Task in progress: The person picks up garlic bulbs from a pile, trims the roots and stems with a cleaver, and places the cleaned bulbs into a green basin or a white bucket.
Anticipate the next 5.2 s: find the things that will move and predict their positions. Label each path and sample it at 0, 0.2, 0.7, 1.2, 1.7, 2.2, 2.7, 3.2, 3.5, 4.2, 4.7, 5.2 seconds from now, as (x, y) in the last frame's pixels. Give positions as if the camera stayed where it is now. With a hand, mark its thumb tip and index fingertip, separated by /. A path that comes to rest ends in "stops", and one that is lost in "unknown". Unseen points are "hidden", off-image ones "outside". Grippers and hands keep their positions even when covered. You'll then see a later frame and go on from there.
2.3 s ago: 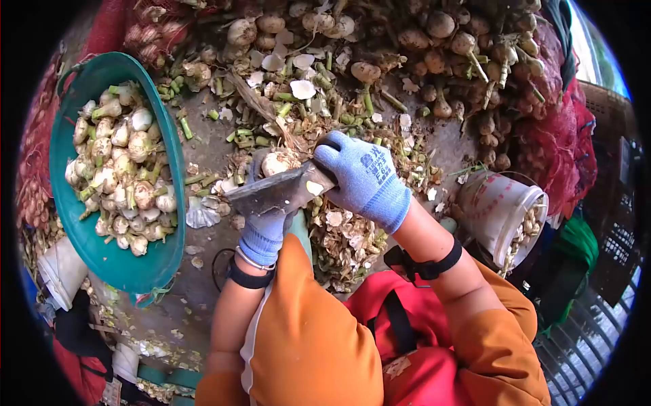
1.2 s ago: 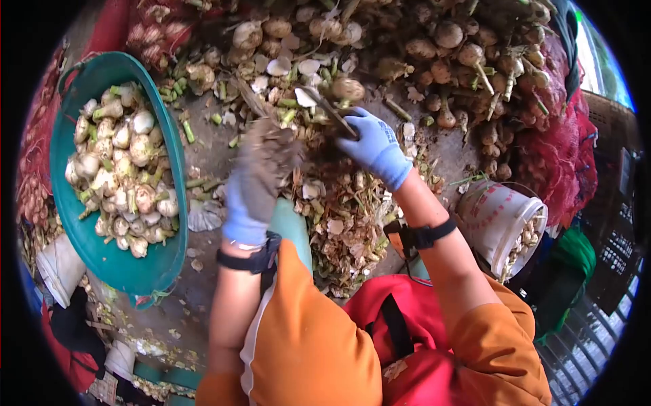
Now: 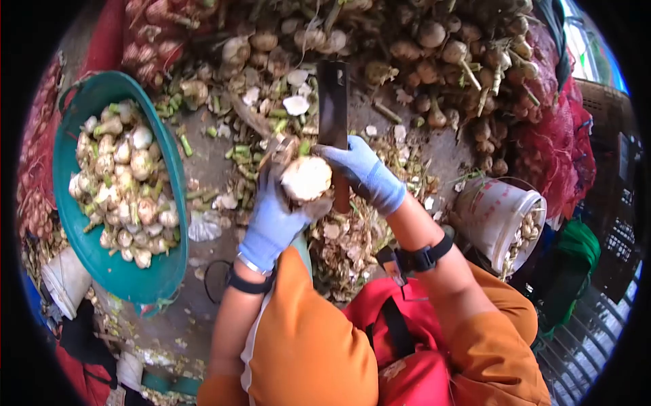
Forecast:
cleaver: (333, 117) (299, 152) (315, 126) (280, 215) (339, 128) (327, 134) (381, 56) (352, 116) (294, 221) (340, 119) (355, 161) (384, 176)
garlic bulb: (306, 179) (292, 196) hidden hidden hidden hidden hidden hidden hidden hidden hidden hidden
garlic bulb: (378, 72) (378, 72) (302, 149) (283, 172) (302, 201) (284, 188) (85, 187) hidden hidden hidden hidden hidden
large garlic bulb: hidden hidden hidden hidden hidden hidden hidden (295, 163) (292, 175) (300, 183) (280, 200) (275, 190)
left hand: (313, 201)/(292, 160) (275, 187)/(277, 168) (274, 153)/(288, 140) (299, 191)/(303, 161) (289, 195)/(294, 165) (274, 179)/(280, 164) (155, 153)/(192, 110) (319, 187)/(294, 151) (307, 195)/(297, 161) (321, 215)/(288, 154) (297, 203)/(277, 169) (258, 212)/(234, 175)
right hand: (317, 154)/(317, 157) (332, 165)/(334, 155) (325, 158)/(327, 147) (316, 196)/(310, 174) (336, 142)/(340, 136) (320, 162)/(324, 145) (385, 68)/(388, 62) (328, 158)/(320, 160) (331, 192)/(330, 172) (336, 149)/(335, 151) (367, 173)/(373, 168) (383, 191)/(382, 176)

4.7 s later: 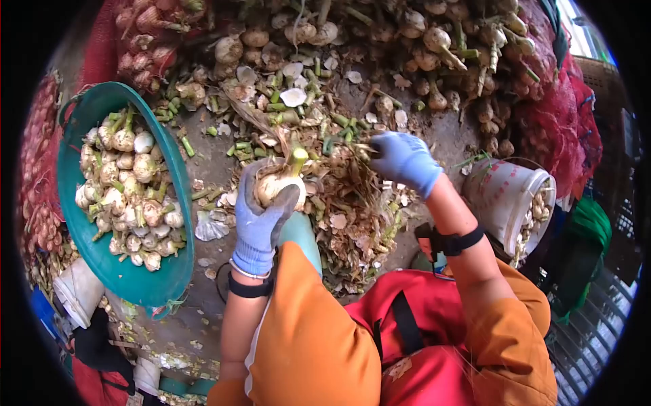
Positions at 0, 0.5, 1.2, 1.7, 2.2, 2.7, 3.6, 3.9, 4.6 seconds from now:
cleaver: (356, 148) (387, 161) (407, 154) (367, 82) (369, 115) (441, 119) (513, 127) (429, 92) (327, 163)
large garlic bulb: (280, 191) (276, 182) (586, 265) hidden hidden hidden hidden hidden hidden
small garlic bulb: (384, 105) (384, 105) (384, 105) (393, 122) (400, 139) (407, 156) hidden hidden hidden
left hand: (298, 192)/(275, 160) (261, 205)/(234, 170) (506, 304)/(538, 235) (340, 184)/(336, 160) (308, 184)/(307, 165) (318, 185)/(315, 163) (335, 192)/(331, 168) (315, 193)/(311, 176) (315, 192)/(297, 162)
right hand: (368, 159)/(374, 153) (386, 176)/(385, 161) (400, 184)/(395, 174) (375, 101)/(377, 90) (385, 133)/(388, 126) (419, 137)/(414, 138) (509, 158)/(507, 149) (440, 116)/(446, 104) (345, 186)/(350, 169)

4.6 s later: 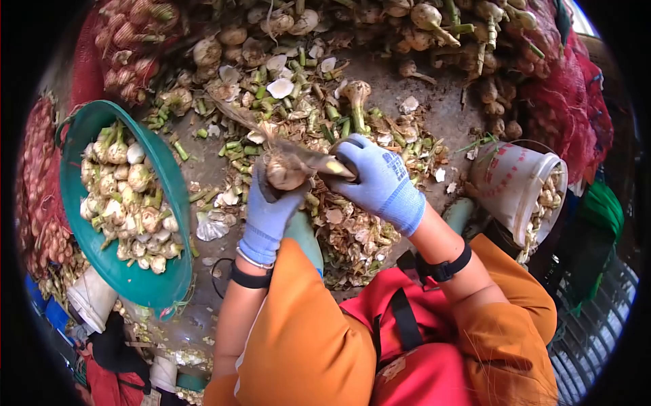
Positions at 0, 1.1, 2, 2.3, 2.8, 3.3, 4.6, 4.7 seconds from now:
cleaver: (310, 159) (289, 167) (270, 213) (336, 99) (326, 94) (297, 48) (317, 95) (312, 98)
garlic bulb: (286, 171) (289, 197) hidden hidden hidden hidden hidden hidden
garlic bulb: (356, 92) (356, 92) (275, 175) (307, 198) (151, 187) hidden hidden hidden
left hand: (302, 189)/(282, 159) (268, 184)/(267, 164) (298, 196)/(267, 157) (336, 225)/(305, 172) (146, 181)/(164, 150) (225, 146)/(243, 126) (303, 215)/(264, 148) (313, 201)/(268, 140)
right hand: (331, 182)/(335, 163) (330, 177)/(330, 163) (318, 197)/(306, 172) (333, 137)/(337, 135) (336, 106)/(339, 98) (313, 69)/(311, 62) (319, 130)/(320, 133) (300, 143)/(302, 149)

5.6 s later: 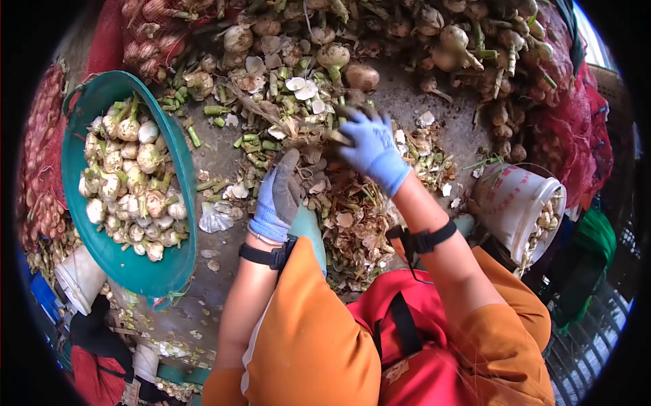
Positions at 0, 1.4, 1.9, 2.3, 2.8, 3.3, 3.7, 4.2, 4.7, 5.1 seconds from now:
cleaver: (325, 132) (276, 182) (276, 176) (305, 87) (295, 161) (285, 194) (342, 99) (445, 28) (352, 119) (306, 189)
pinkish garlic bulb: (361, 77) (273, 166) (298, 198) (98, 233) (174, 246) stops
garlic bulb: (333, 56) (333, 56) (333, 56) (333, 56) (289, 146) (280, 171) (314, 183) (111, 245) (139, 252) hidden
garlic bulb: (454, 39) (454, 39) (454, 39) (454, 39) (454, 39) (454, 39) (454, 39) (370, 85) (279, 154) (288, 166)
left hand: (286, 154)/(305, 144) (271, 190)/(274, 172) (299, 189)/(297, 167) (156, 158)/(179, 131) (304, 178)/(289, 147) (264, 181)/(295, 167) (326, 202)/(306, 157) (153, 171)/(186, 148) (295, 173)/(285, 151) (310, 190)/(304, 159)
right hand: (337, 146)/(341, 135) (320, 163)/(321, 145) (316, 175)/(318, 153) (326, 108)/(329, 98) (327, 163)/(333, 148) (330, 173)/(328, 154) (324, 151)/(322, 147) (453, 51)/(462, 41) (342, 171)/(343, 160) (349, 182)/(349, 161)

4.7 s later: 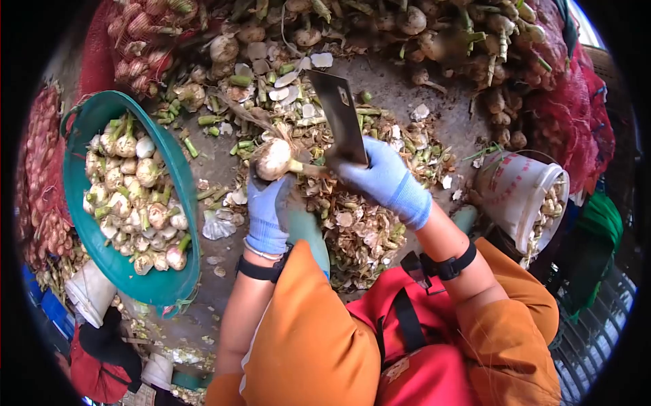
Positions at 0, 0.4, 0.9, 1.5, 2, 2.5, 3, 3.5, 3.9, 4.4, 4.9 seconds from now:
cleaver: (341, 120) (299, 192) (293, 198) (335, 105) (403, 67) (346, 96) (281, 213) (338, 104) (381, 120) (369, 110) (374, 132)
garlic bulb: (273, 159) (283, 170) (278, 175) (309, 170) (134, 223) hidden hidden hidden hidden hidden hidden
garlic bulb: hidden hidden hidden hidden hidden (305, 157) (281, 177) (312, 182) (288, 199) (375, 159) hidden
garlic bulb: hidden hidden hidden hidden hidden (404, 87) (404, 87) (404, 87) (404, 87) (404, 87) (399, 137)
left hand: (289, 177)/(279, 155) (305, 193)/(297, 163) (301, 215)/(297, 184) (327, 197)/(294, 149) (142, 191)/(152, 169) (315, 176)/(285, 143) (316, 208)/(303, 168) (325, 209)/(301, 152) (298, 200)/(278, 168) (366, 184)/(360, 148) (291, 163)/(309, 157)
right hand: (333, 173)/(335, 161) (342, 183)/(341, 161) (330, 178)/(331, 158) (327, 154)/(326, 155) (411, 96)/(413, 89) (335, 130)/(332, 143) (327, 192)/(321, 168) (328, 152)/(328, 153) (394, 144)/(399, 139) (371, 129)/(374, 120) (371, 179)/(370, 171)

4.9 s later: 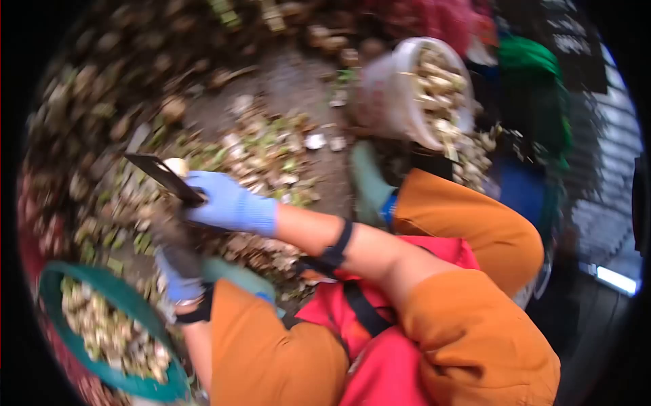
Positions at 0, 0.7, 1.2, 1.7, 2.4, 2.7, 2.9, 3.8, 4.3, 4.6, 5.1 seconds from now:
cleaver: (165, 178) (172, 278) (149, 169) (152, 162) (148, 235) (157, 274) (161, 259) (198, 88) (179, 80) (171, 87) (108, 59)
garlic bulb: (175, 168) (155, 255) (160, 243) (81, 328) hidden hidden hidden hidden hidden hidden hidden
garlic bulb: (173, 109) (173, 109) (173, 109) (173, 109) (169, 223) (167, 238) (167, 238) (85, 363) hidden hidden hidden
bunch of small garlic bulbs: hidden hidden hidden hidden hidden hidden hidden hidden hidden (185, 129) (155, 202)
left hand: (163, 233)/(173, 218) (192, 263)/(157, 234) (174, 260)/(161, 225) (87, 327)/(80, 299) (175, 243)/(159, 224) (180, 249)/(161, 229) (182, 264)/(159, 245) (82, 290)/(81, 257) (129, 227)/(141, 214) (148, 231)/(148, 215) (187, 223)/(159, 187)
right hand: (186, 216)/(191, 205) (192, 239)/(178, 225) (159, 213)/(167, 211) (163, 164)/(163, 151) (166, 219)/(161, 203) (178, 239)/(160, 225) (174, 222)/(168, 211) (206, 94)/(208, 82) (186, 88)/(186, 74) (177, 121)/(176, 118) (126, 169)/(130, 161)

